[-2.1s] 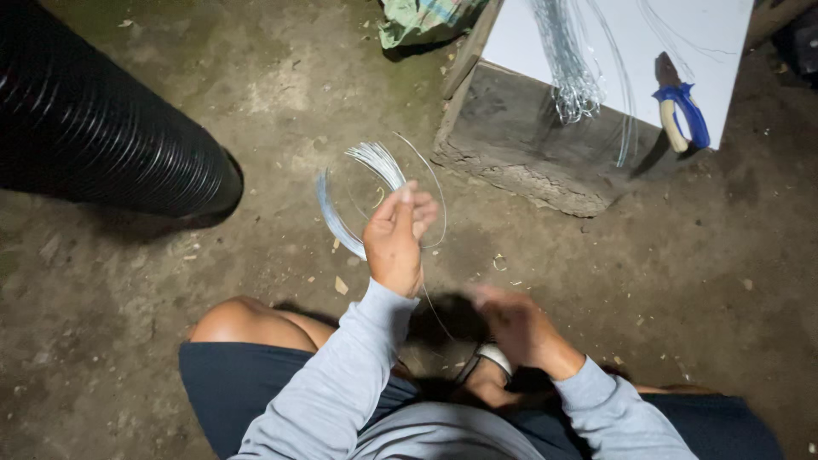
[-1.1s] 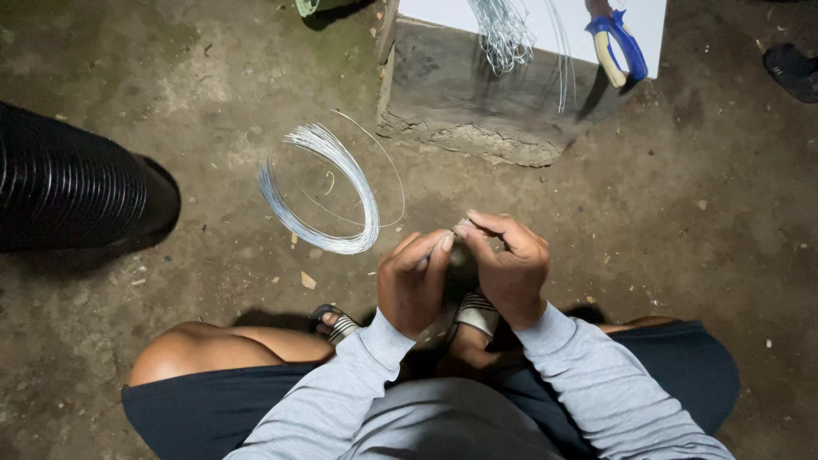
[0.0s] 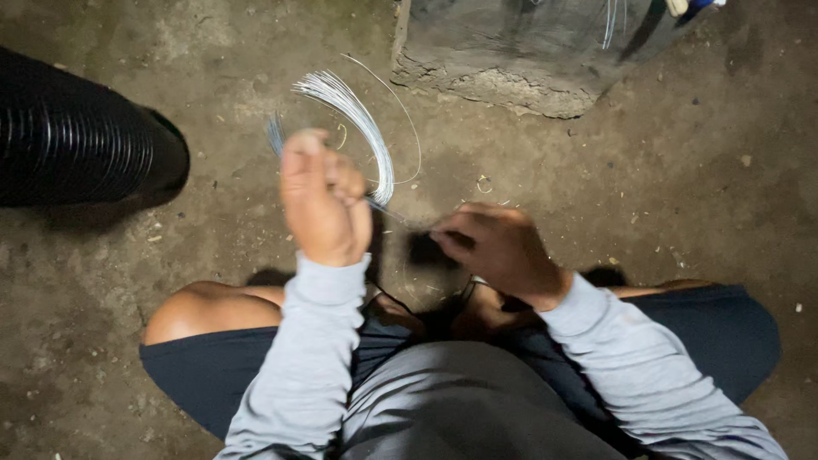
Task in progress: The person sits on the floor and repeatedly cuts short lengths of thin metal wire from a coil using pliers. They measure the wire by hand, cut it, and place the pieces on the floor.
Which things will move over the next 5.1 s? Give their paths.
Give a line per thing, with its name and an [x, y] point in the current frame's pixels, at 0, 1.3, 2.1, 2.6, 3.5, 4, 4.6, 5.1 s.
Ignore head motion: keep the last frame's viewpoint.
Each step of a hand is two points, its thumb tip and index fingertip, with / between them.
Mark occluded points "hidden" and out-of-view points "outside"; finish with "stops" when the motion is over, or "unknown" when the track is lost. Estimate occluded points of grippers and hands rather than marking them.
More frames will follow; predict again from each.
thin silver wire strand: [399, 218] [450, 174] [458, 188] [457, 191] [457, 199] [501, 213] [423, 185] [495, 226]
left hand: [309, 143]/[318, 139] [280, 146]/[274, 131] [462, 200]/[463, 195] [459, 202]/[459, 199] [494, 235]/[495, 233] [498, 245]/[503, 247] [492, 253]/[497, 247] [485, 251]/[492, 257]
right hand: [435, 237]/[437, 228] [507, 188]/[501, 190] [481, 206]/[469, 208] [483, 206]/[474, 214] [528, 228]/[513, 239] [532, 273]/[527, 242] [519, 240]/[512, 251] [522, 284]/[518, 256]

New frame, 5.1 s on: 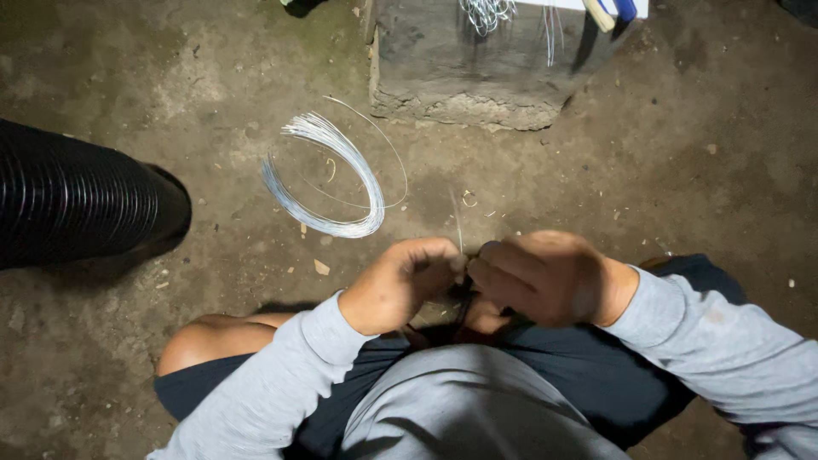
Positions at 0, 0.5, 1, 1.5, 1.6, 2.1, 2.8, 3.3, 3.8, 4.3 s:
thin silver wire strand: [460, 243] [483, 260] [513, 250] [555, 162] [530, 156] [517, 178] [487, 179] [459, 180] stops
thin silver wire strand: [403, 167] [403, 167] [403, 167] [403, 167] [403, 167] [403, 167] [450, 176] [457, 218] [436, 191] [409, 234]
left hand: [456, 267]/[464, 272] [456, 274]/[467, 255] [426, 273]/[451, 256] [329, 230]/[330, 222] [358, 236]/[366, 225] [395, 234]/[392, 232] [399, 179]/[393, 177] [419, 237]/[403, 200] [284, 192]/[289, 177] [281, 191]/[261, 189]
right hand: [491, 293]/[480, 267] [497, 267]/[504, 270] [576, 247]/[597, 256] [605, 188]/[602, 200] [586, 185]/[587, 197] [565, 173]/[557, 184] [496, 182]/[490, 184] [462, 170]/[453, 149] [461, 210]/[451, 187] [440, 248]/[426, 226]

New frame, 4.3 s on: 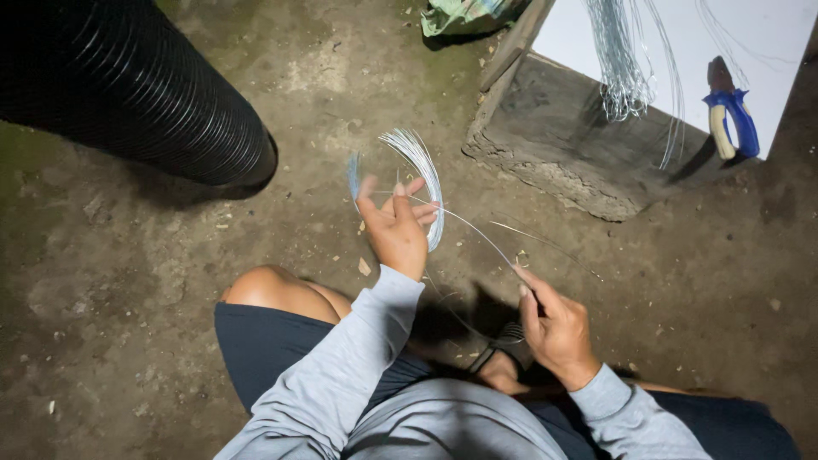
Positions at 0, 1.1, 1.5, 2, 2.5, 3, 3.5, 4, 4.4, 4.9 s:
thin silver wire strand: [514, 268] [524, 247] [480, 283] [470, 268] [515, 275] [525, 262] [543, 253] [536, 268] [530, 272] [551, 279]
left hand: [399, 188]/[376, 180] [515, 258]/[520, 250] [476, 220]/[486, 216] [445, 197]/[461, 194] [343, 199]/[353, 202] [359, 192]/[373, 201] [537, 285]/[542, 260] [536, 273]/[536, 267] [531, 275]/[534, 270] [556, 289]/[550, 300]
right hand: [523, 291]/[519, 267] [536, 251]/[541, 235] [508, 274]/[519, 243] [479, 284]/[476, 282] [600, 312]/[619, 307] [611, 301]/[609, 300] [562, 276]/[557, 275] [554, 289]/[540, 285] [547, 288]/[538, 290] [565, 310]/[575, 303]

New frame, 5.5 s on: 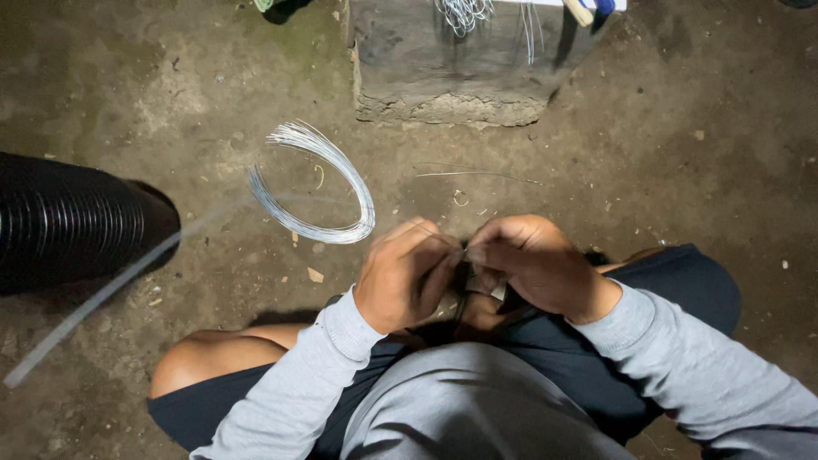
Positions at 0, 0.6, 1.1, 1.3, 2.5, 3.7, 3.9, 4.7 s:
thin silver wire strand: [447, 243] [434, 211] [449, 222] [456, 244] [496, 204] [444, 165] stops
left hand: [449, 258]/[452, 253] [449, 251]/[449, 247] [453, 260]/[457, 261] [457, 263]/[463, 264] [407, 255]/[405, 252] [359, 235]/[361, 229] [359, 235]/[361, 236] [376, 198]/[375, 189]
right hand: [480, 251]/[473, 257] [491, 254]/[480, 237] [481, 265]/[478, 251] [492, 283]/[475, 265] [578, 144]/[600, 174] [505, 215]/[507, 190] [503, 214]/[503, 192] [468, 209]/[470, 196]

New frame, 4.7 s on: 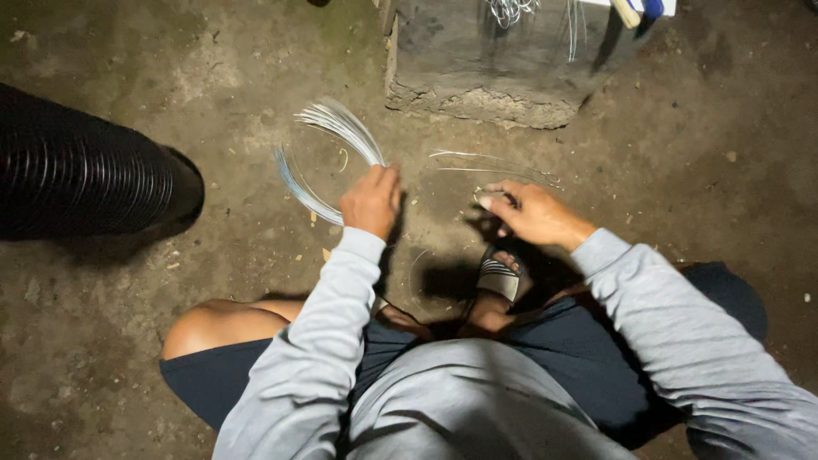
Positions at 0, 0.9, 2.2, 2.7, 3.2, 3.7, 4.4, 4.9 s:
thin silver wire strand: [383, 172] [498, 242] [436, 187] [437, 204] [423, 210] [391, 232] [396, 218] [405, 210]
left hand: [397, 186]/[397, 177] [338, 192]/[299, 164] [419, 211]/[422, 194] [430, 214]/[433, 204] [406, 202]/[414, 195] [329, 175]/[339, 169] [206, 193]/[224, 195] [212, 188]/[233, 190]
right hand: [487, 206]/[490, 193] [511, 170]/[503, 144] [456, 197]/[461, 165] [448, 198]/[449, 180] [435, 214]/[436, 183] [409, 248]/[411, 242] [487, 215]/[491, 211] [493, 212]/[494, 209]

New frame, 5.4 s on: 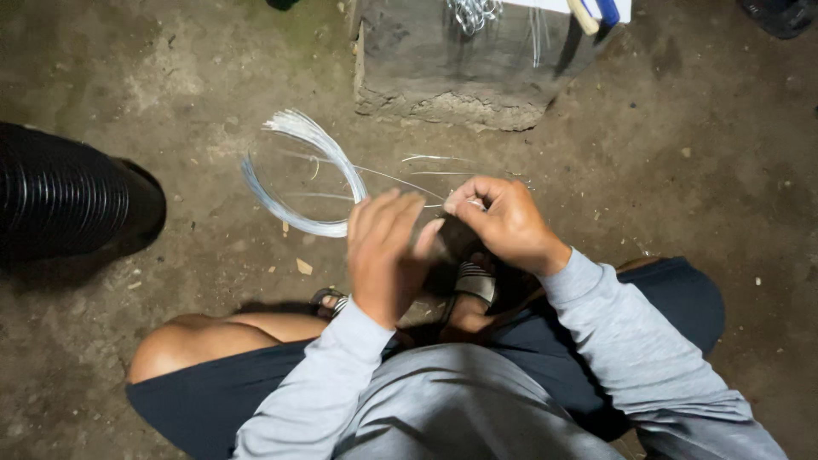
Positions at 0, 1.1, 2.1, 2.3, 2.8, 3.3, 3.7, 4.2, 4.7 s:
thin silver wire strand: [424, 198] [430, 215] [441, 222] [451, 226] [440, 216] [457, 243] [453, 242] [526, 223] [458, 127]
left hand: [429, 232]/[414, 209] [429, 226]/[429, 226] [446, 242]/[442, 245] [454, 245]/[458, 257] [458, 260]/[459, 254] [455, 253]/[459, 260] [435, 255]/[450, 235] [433, 264]/[447, 253] [414, 218]/[422, 217]
right hand: [455, 207]/[454, 208] [449, 226]/[444, 233] [466, 240]/[465, 250] [480, 267]/[474, 254] [478, 251]/[478, 260] [486, 273]/[476, 258] [465, 253]/[468, 245] [581, 173]/[590, 201] [578, 43]/[576, 47]

